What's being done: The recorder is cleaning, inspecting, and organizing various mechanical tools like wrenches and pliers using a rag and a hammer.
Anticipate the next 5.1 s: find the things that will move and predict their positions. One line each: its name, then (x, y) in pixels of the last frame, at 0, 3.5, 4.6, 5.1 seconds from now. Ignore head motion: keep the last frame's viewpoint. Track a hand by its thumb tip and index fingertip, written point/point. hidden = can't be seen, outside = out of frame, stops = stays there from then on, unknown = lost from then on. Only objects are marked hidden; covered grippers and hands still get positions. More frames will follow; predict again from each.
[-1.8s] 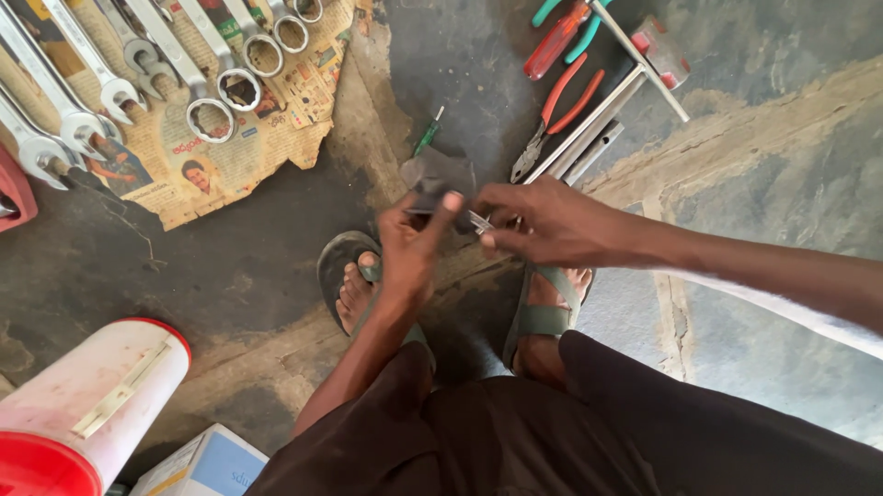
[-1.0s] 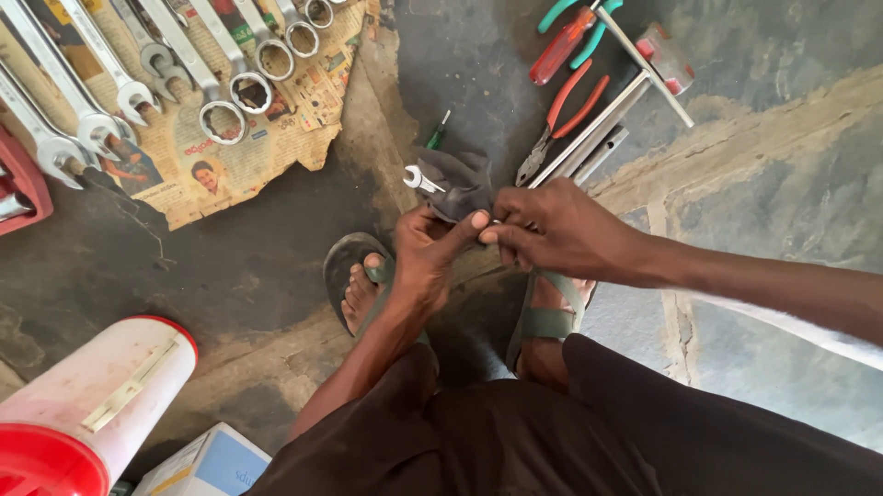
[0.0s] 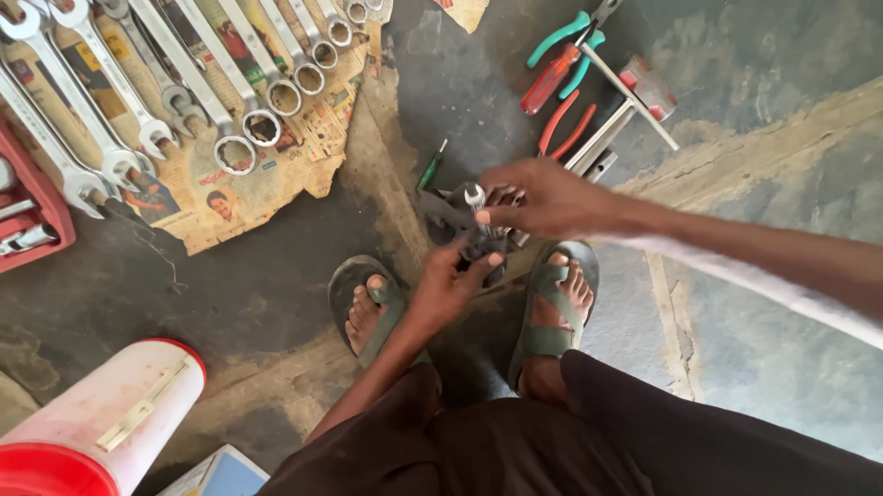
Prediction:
dark grey rag: (462, 231) (473, 255) (476, 261) (545, 215)
small silver wrench: (479, 209) outside stops
T-handle socket wrench: (593, 143) (593, 143) (586, 166) (505, 149)
left hand: (496, 258)/(496, 245) (458, 291)/(463, 298) (469, 311)/(480, 292) (550, 228)/(554, 209)

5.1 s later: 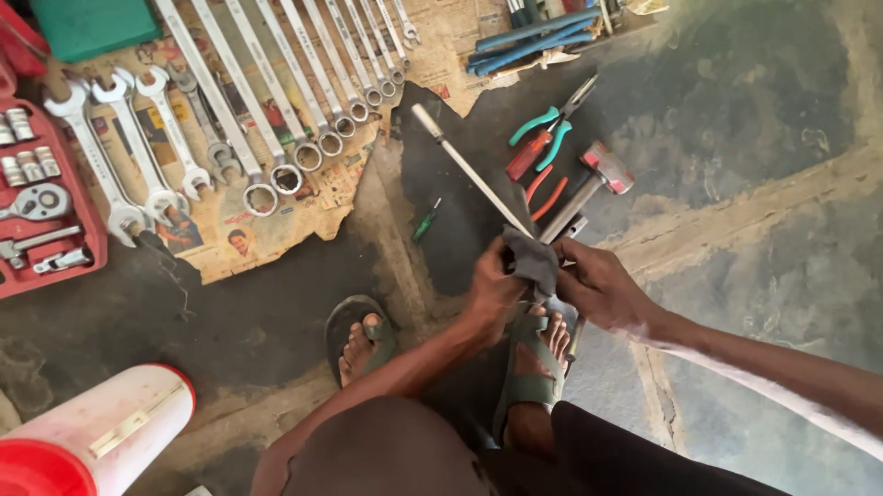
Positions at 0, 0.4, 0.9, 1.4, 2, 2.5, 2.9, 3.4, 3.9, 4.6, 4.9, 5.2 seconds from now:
dark grey rag: (531, 262) (515, 248) (390, 230) (421, 237) (449, 250) (393, 240) (478, 251) (543, 308) (547, 328) (537, 315) (495, 288) (473, 260)
T-handle socket wrench: (499, 204) (487, 224) (477, 291) (478, 290) (502, 296) (483, 314) (491, 285) (530, 306) (555, 262) (584, 224) (568, 183) (583, 169)
left hand: (536, 272)/(538, 256) (513, 256)/(522, 252) (354, 222)/(374, 200) (376, 232)/(387, 219) (384, 240)/(402, 220) (346, 234)/(379, 200) (425, 237)/(459, 226) (519, 270)/(543, 269) (536, 302)/(553, 309) (529, 282)/(551, 283) (459, 261)/(482, 250) (464, 255)/(463, 239)
right hand: (553, 272)/(547, 272) (542, 274)/(540, 267) (554, 343)/(555, 350) (548, 349)/(542, 330) (530, 322)/(544, 340) (550, 347)/(557, 369) (589, 253)/(542, 297) (554, 170)/(534, 187) (609, 134)/(577, 168) (676, 107)/(630, 141) (700, 83)/(658, 112) (711, 96)/(682, 114)

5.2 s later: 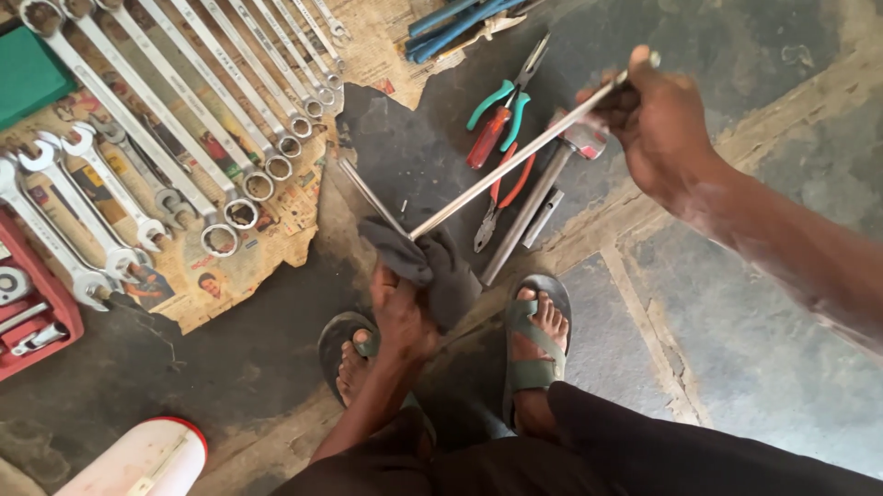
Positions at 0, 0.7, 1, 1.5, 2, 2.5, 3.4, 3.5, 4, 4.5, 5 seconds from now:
dark grey rag: (425, 269) (454, 296) (453, 291) (434, 292) (452, 270) (462, 265) (447, 265) (443, 259) (412, 273) (417, 255) (431, 264)
T-handle socket wrench: (524, 153) (488, 216) (528, 227) (641, 105) (593, 208) (589, 218) (604, 235) (604, 236) (587, 258) (588, 270) (588, 252)
left hand: (415, 265)/(411, 249) (441, 283)/(451, 253) (445, 282)/(456, 250) (434, 296)/(433, 303) (447, 273)/(444, 248) (459, 276)/(450, 268) (456, 277)/(455, 267) (456, 274)/(453, 268) (407, 258)/(416, 290) (437, 266)/(421, 303) (440, 287)/(438, 293)
right hand: (644, 51)/(617, 76) (490, 246)/(476, 210) (492, 256)/(494, 248) (595, 91)/(592, 111) (508, 245)/(515, 234) (508, 266)/(512, 253) (511, 267)/(522, 259) (507, 267)/(521, 259) (494, 290)/(497, 273) (489, 292)/(502, 277) (491, 280)/(511, 268)

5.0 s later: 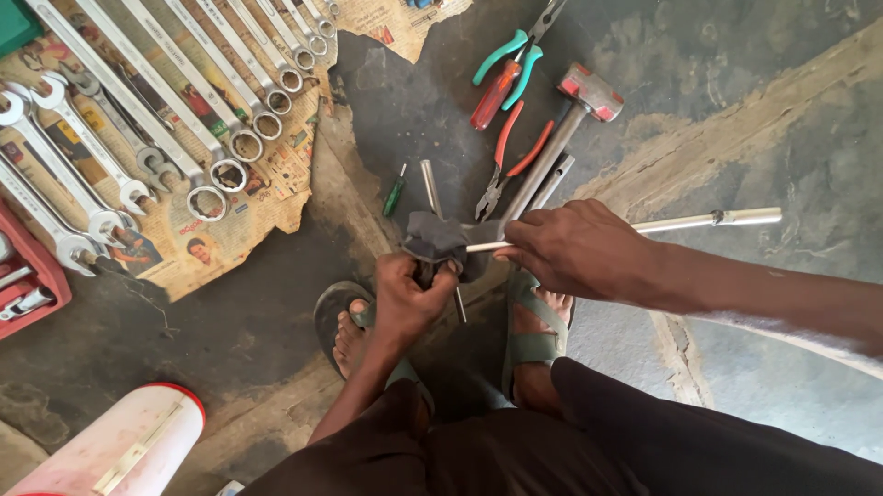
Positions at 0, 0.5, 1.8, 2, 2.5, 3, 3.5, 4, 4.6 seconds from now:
dark grey rag: (441, 241) (424, 247) (429, 244) (423, 255) (420, 263) (490, 263) (477, 245) (456, 269) (459, 266)
T-handle socket wrench: (610, 231) (607, 239) (604, 257) (598, 254) (587, 237) (603, 182) (556, 122) (496, 242) (595, 167)
left hand: (451, 265)/(448, 271) (438, 260)/(437, 264) (402, 229)/(413, 228) (394, 241)/(409, 228) (387, 244)/(408, 232) (455, 243)/(464, 243) (464, 267)/(476, 267) (471, 277)/(482, 274) (461, 288)/(468, 265)
right hand: (504, 260)/(526, 247) (495, 265)/(520, 251) (502, 310)/(523, 280) (504, 314)/(528, 285) (504, 307)/(529, 287) (507, 224)/(524, 220) (545, 107)/(535, 122) (479, 256)/(473, 217) (635, 90)/(587, 57)

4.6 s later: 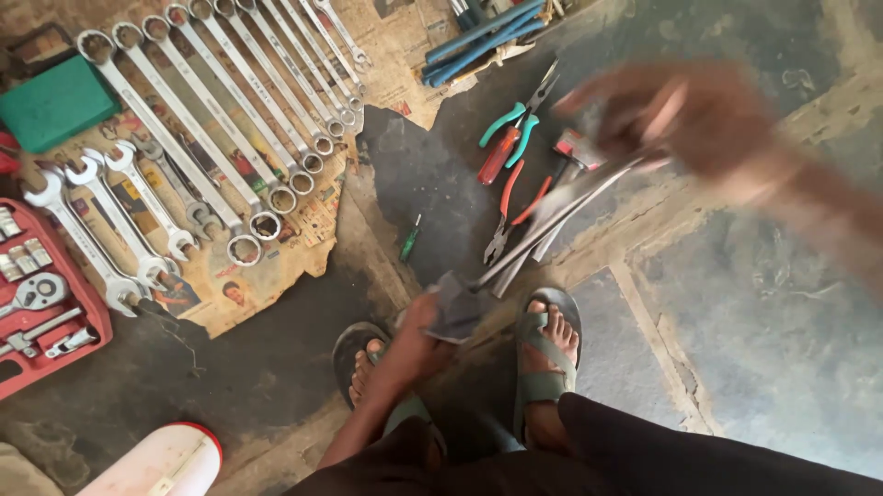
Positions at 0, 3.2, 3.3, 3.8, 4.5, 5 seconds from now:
dark grey rag: (458, 309) (369, 358) (370, 342) (383, 314) (494, 260) (416, 291)
T-handle socket wrench: (566, 214) outside stops
red-headed hammer with metal handle: (560, 186) (560, 186) (560, 186) (532, 188) (435, 283) (453, 310)
left hand: (461, 329)/(466, 307) (323, 365)/(345, 350) (327, 336)/(350, 319) (354, 331)/(366, 313) (467, 305)/(476, 288) (430, 294)/(436, 281)
right hand: (595, 156)/(557, 131) (535, 218)/(544, 214) (534, 213)/(550, 227) (538, 187)/(542, 195) (525, 321)/(512, 293) (522, 339)/(538, 319)

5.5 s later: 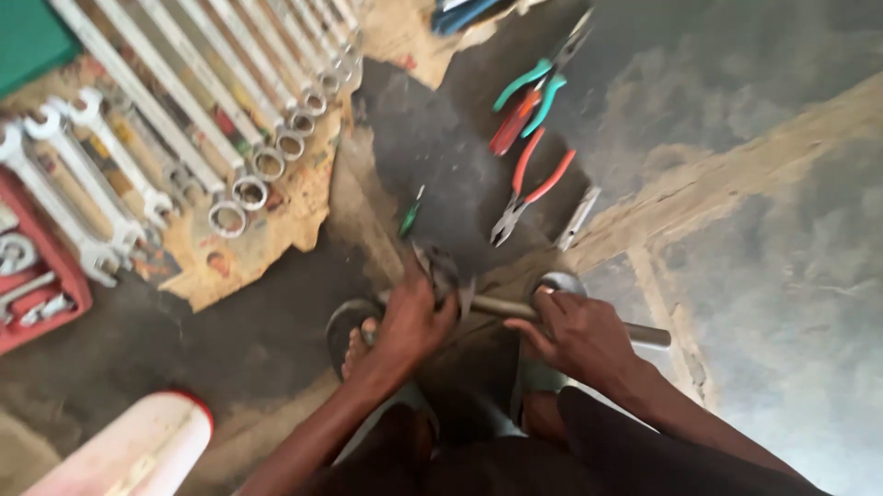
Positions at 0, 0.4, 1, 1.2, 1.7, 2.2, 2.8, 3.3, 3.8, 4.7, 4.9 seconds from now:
dark grey rag: (441, 273) (458, 299) (457, 323) (465, 308) (445, 270) (451, 271) (448, 332) (458, 293) (448, 332) (495, 224) (469, 232)
red-headed hammer with metal handle: (504, 309) (516, 323) (515, 344) (511, 344) (521, 297) (510, 296) (518, 305) (526, 294) (522, 309) (498, 291) (460, 282)
left hand: (455, 292)/(430, 258) (468, 310)/(465, 293) (458, 311)/(461, 313) (468, 291)/(460, 301) (460, 310)/(460, 293) (457, 263)/(448, 266) (457, 336)/(465, 299) (494, 305)/(469, 257) (474, 334)/(468, 285) (488, 290)/(436, 218) (446, 237)/(422, 211)
right hand: (512, 325)/(541, 305) (522, 345)/(547, 324) (513, 365)/(524, 339) (515, 360)/(525, 343) (537, 326)/(547, 312) (530, 322)/(550, 300) (534, 329)/(554, 302) (543, 322)/(559, 290) (538, 339)/(552, 310) (519, 330)/(526, 303) (479, 336)/(481, 298)

